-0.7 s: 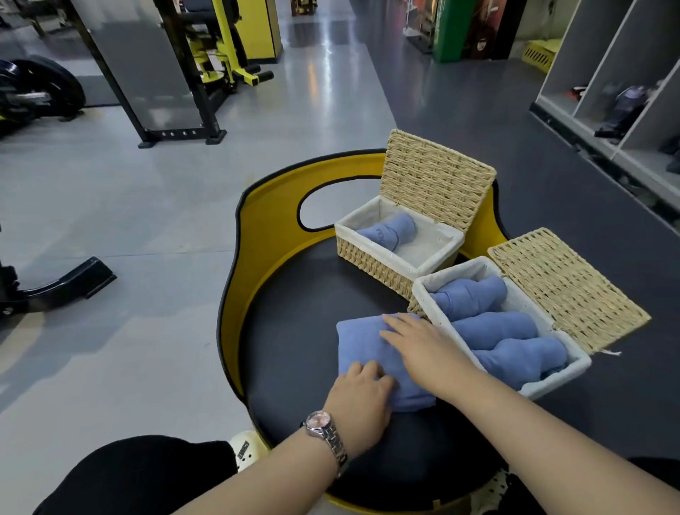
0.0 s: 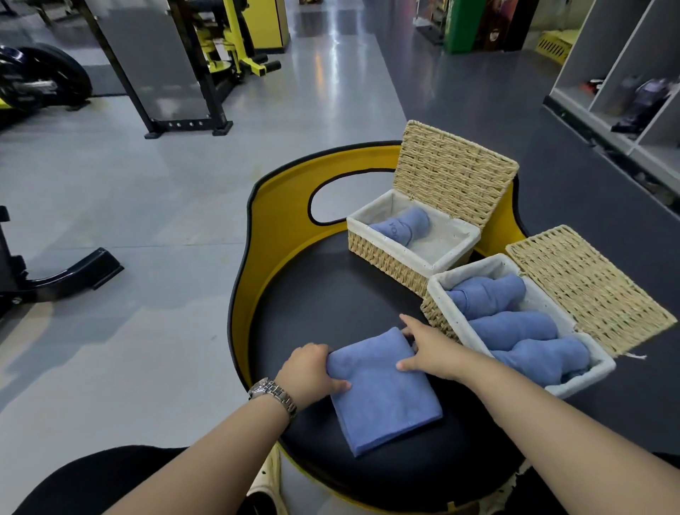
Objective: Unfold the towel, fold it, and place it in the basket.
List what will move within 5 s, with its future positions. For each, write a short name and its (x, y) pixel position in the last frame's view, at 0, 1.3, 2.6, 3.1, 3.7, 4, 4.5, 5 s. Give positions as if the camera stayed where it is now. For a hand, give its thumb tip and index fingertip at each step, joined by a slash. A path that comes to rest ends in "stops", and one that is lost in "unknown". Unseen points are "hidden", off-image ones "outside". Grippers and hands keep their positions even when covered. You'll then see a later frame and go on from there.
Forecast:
blue towel: (384, 390) (412, 352) (432, 235) hidden hidden hidden hidden hidden
woven wicker basket lid: (455, 173) (455, 173) (447, 167) (419, 212) (417, 226) stops
woven wicker basket lid: (590, 289) (590, 289) (590, 289) (590, 289) (573, 290) (586, 280) (540, 264) (512, 312)
left hand: (349, 382)/(334, 361) (398, 373)/(394, 332) (408, 271)/(427, 262) (412, 282)/(432, 241) (450, 381)/(480, 351) (448, 392)/(482, 342) (455, 373)/(489, 329) (465, 397)/(488, 358)
right hand: (394, 370)/(399, 316) (445, 347)/(430, 327) (489, 184)/(479, 165) (451, 256)/(444, 250) (658, 329)/(672, 327) outside (616, 324)/(608, 306) (526, 401)/(514, 372)

